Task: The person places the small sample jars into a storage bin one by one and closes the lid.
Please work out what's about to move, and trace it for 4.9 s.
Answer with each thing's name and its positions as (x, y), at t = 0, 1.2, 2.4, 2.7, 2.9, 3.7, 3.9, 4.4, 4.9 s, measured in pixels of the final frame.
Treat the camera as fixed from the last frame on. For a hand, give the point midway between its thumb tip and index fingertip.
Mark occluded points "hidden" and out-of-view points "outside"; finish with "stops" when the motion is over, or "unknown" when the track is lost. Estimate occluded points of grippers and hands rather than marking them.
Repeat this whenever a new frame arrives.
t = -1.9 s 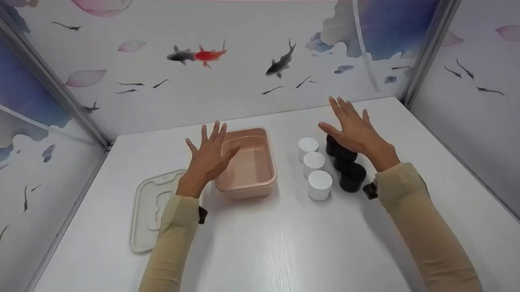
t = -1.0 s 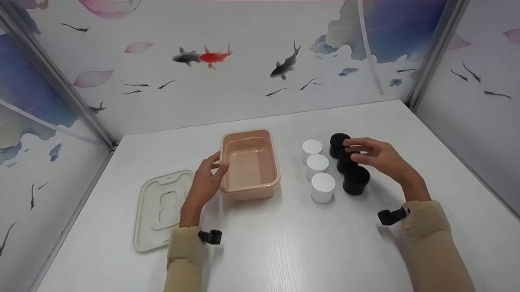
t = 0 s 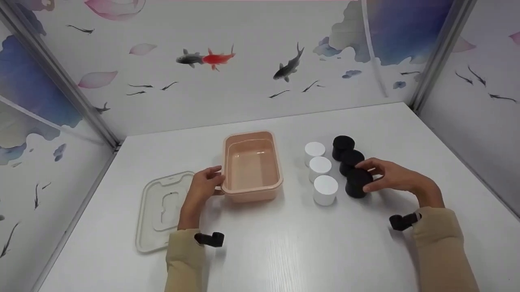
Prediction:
small black jar: (358, 182) (352, 163) (312, 146) (296, 144) (286, 144) (255, 138) (248, 138) (243, 139) (240, 145)
right hand: (362, 179) (353, 157) (316, 139) (299, 138) (289, 138) (257, 133) (251, 133) (246, 134) (244, 142)

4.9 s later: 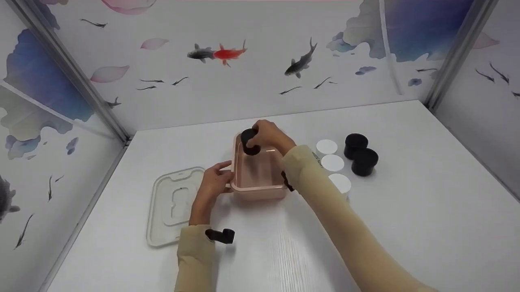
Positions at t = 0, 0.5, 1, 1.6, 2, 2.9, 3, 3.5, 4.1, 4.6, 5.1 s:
small black jar: (250, 142) (249, 141) (251, 151) (253, 154) stops
right hand: (255, 139) (253, 138) (254, 149) (258, 152) (260, 140) (286, 134) (295, 132) (329, 134) (362, 139) (371, 153) (369, 161)

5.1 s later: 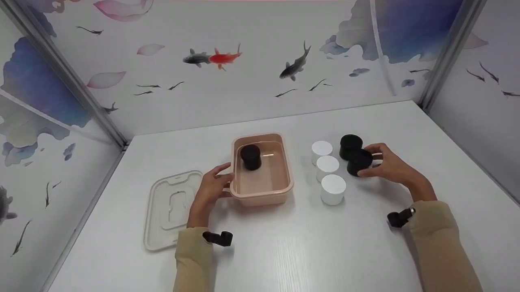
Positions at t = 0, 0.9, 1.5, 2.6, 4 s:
small black jar: (359, 162) (359, 160) (349, 148) (292, 139) (252, 158)
right hand: (364, 162) (362, 155) (353, 145) (295, 137) (258, 157)

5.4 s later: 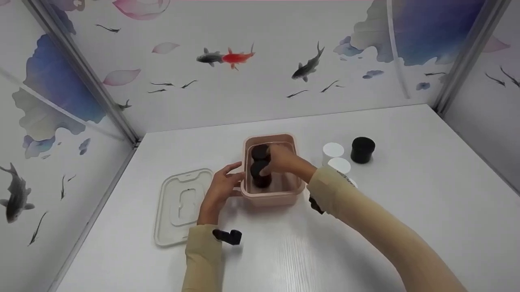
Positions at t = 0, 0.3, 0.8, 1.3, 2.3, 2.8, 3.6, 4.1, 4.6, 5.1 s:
small black jar: (362, 150) (362, 150) (362, 150) (362, 150) (362, 150) (363, 149) (361, 141) (354, 133) (334, 139) (312, 152)
right hand: (267, 166) (271, 157) (304, 143) (340, 135) (368, 137) (364, 145) (363, 137) (356, 127) (336, 135) (315, 149)

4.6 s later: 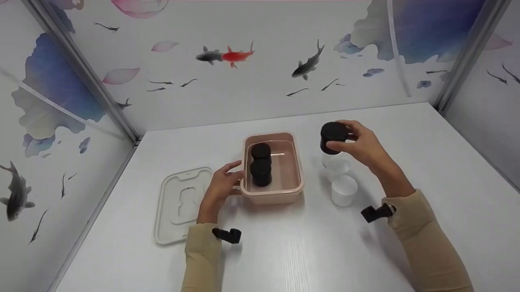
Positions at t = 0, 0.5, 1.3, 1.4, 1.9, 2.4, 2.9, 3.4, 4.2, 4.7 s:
small black jar: (333, 138) (311, 151) (283, 167) (280, 170) (270, 177) (263, 180) (259, 183) stops
right hand: (336, 134) (314, 148) (285, 166) (282, 169) (273, 178) (268, 179) (265, 181) (273, 178) (307, 158) (332, 165)

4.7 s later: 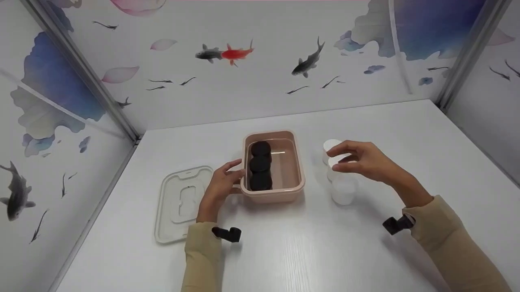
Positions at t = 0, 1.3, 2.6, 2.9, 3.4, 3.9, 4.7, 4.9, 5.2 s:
small white jar: (344, 190) (344, 189) (313, 172) (297, 155) (280, 139) (280, 136) (278, 143) (278, 147) (279, 150)
right hand: (332, 163) (347, 186) (313, 170) (297, 152) (280, 136) (281, 131) (282, 142) (282, 147) (282, 149)

